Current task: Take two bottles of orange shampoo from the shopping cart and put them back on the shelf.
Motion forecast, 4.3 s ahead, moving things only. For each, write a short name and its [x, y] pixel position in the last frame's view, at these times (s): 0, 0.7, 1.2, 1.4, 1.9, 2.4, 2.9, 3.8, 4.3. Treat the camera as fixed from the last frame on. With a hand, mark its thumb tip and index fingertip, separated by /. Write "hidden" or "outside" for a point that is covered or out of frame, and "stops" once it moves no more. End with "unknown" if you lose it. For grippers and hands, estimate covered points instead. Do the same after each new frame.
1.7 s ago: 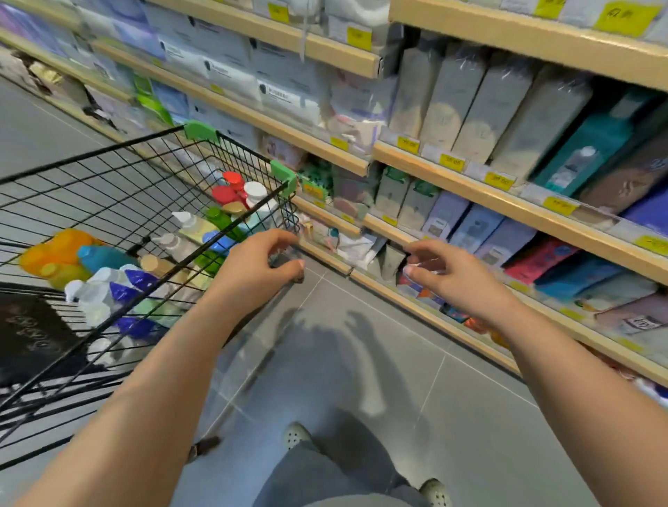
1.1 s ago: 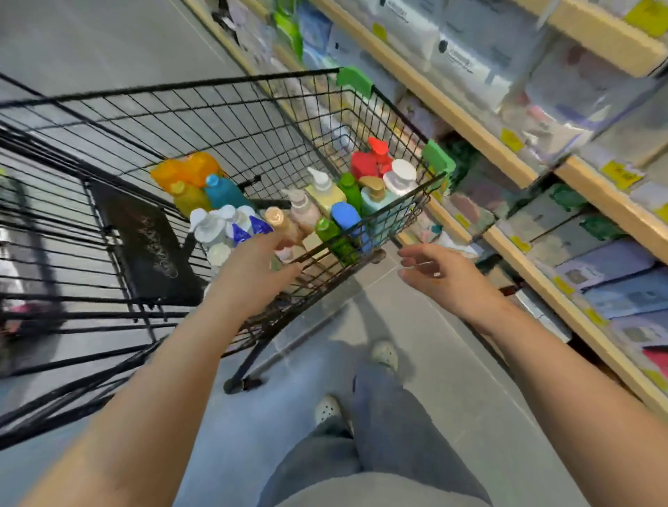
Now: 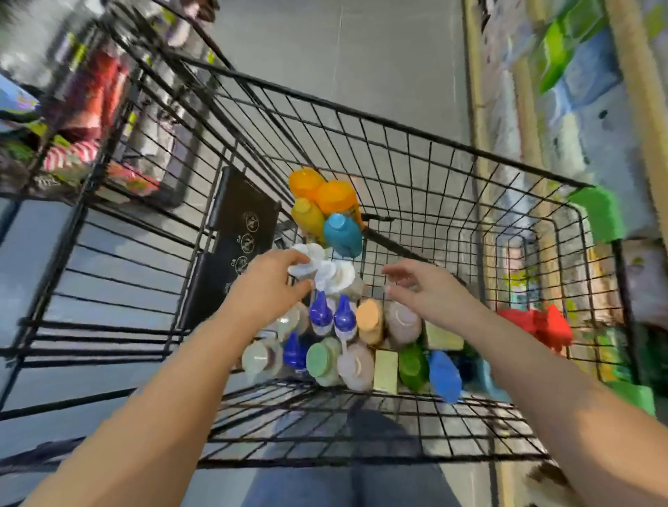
orange shampoo bottle: [306, 184] [306, 184] [315, 187] [316, 186] [366, 149] [593, 402] outside hidden hidden
orange shampoo bottle: [337, 198] [337, 198] [335, 200] [358, 205] [477, 201] hidden hidden hidden hidden
left hand: [312, 275]/[310, 252] [300, 186]/[303, 162] [308, 192]/[312, 163] [309, 191]/[312, 159] [369, 162]/[370, 92] outside unknown
right hand: [382, 282]/[374, 263] [334, 192]/[331, 163] [334, 210]/[330, 181] [356, 212]/[356, 181] [461, 207]/[516, 163] unknown

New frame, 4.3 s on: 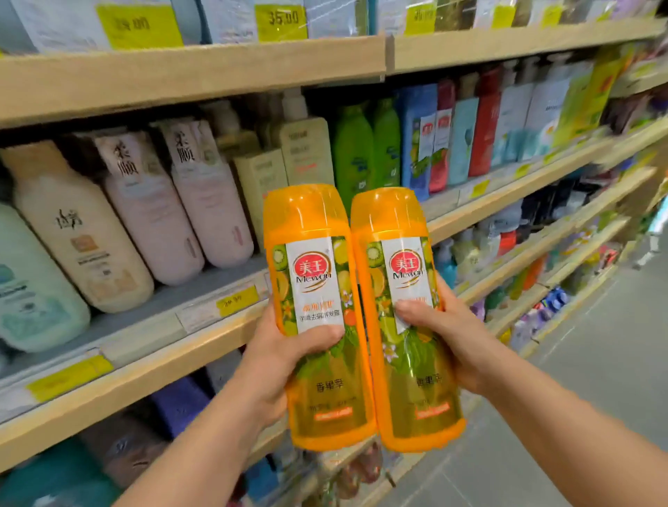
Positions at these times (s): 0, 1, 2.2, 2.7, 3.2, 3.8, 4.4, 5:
orange shampoo bottle: [318, 316] outside outside outside outside outside outside outside
orange shampoo bottle: [407, 317] outside outside outside outside outside outside outside
left hand: [341, 341]/[331, 289] outside outside outside outside outside outside outside
right hand: [398, 314]/[388, 277] outside outside outside outside outside outside outside

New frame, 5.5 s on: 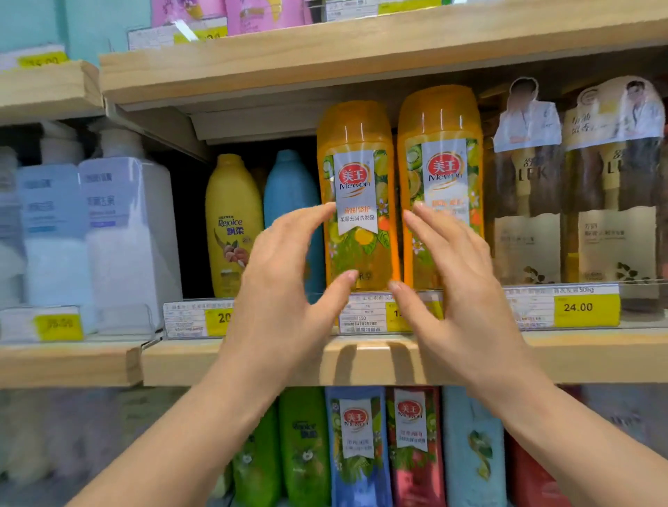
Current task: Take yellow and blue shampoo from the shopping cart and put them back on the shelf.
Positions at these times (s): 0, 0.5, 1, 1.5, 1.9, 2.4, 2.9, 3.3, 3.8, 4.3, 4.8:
left hand: [366, 265]/[343, 195] outside unknown
right hand: [385, 277]/[391, 206] outside unknown

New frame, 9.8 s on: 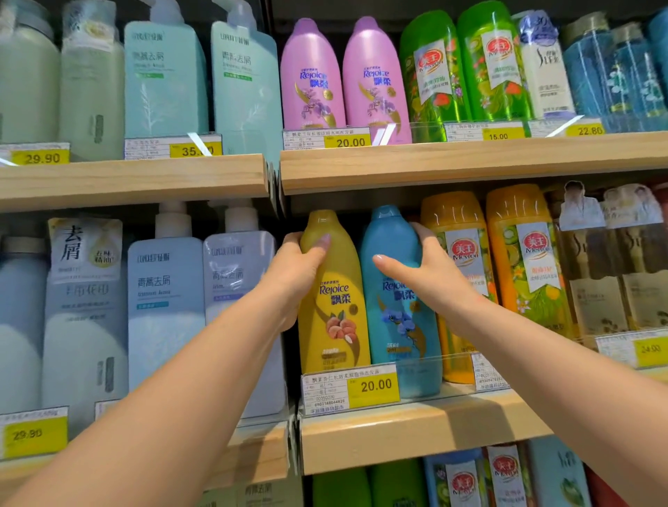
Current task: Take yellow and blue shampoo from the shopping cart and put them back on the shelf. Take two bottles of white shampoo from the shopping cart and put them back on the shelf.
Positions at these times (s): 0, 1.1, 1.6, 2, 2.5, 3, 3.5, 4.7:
left hand: [327, 233]/[313, 233] [354, 305]/[353, 219] [349, 295]/[338, 247] outside unknown
right hand: [373, 252]/[400, 218] [373, 296]/[363, 210] [385, 277]/[387, 232] outside/[320, 504] outside unknown

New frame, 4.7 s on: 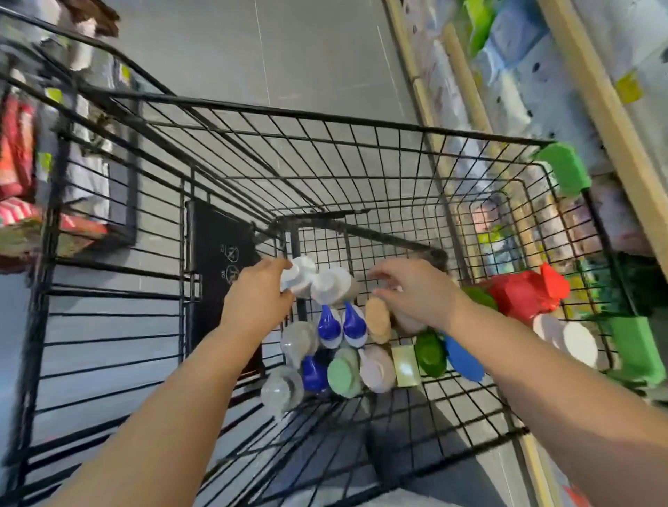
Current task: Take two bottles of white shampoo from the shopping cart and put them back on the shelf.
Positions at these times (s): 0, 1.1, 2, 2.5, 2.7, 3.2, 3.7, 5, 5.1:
white pump bottle with green vase picture: [300, 275] [306, 278] [400, 185] hidden hidden hidden hidden hidden hidden
white pump bottle with purple vase picture: [333, 285] [342, 276] [501, 213] hidden hidden hidden hidden hidden hidden
left hand: [287, 288]/[289, 261] [311, 294]/[302, 255] [417, 200]/[402, 143] unknown
right hand: [371, 286]/[363, 268] [340, 289]/[328, 260] [480, 228]/[542, 167] unknown

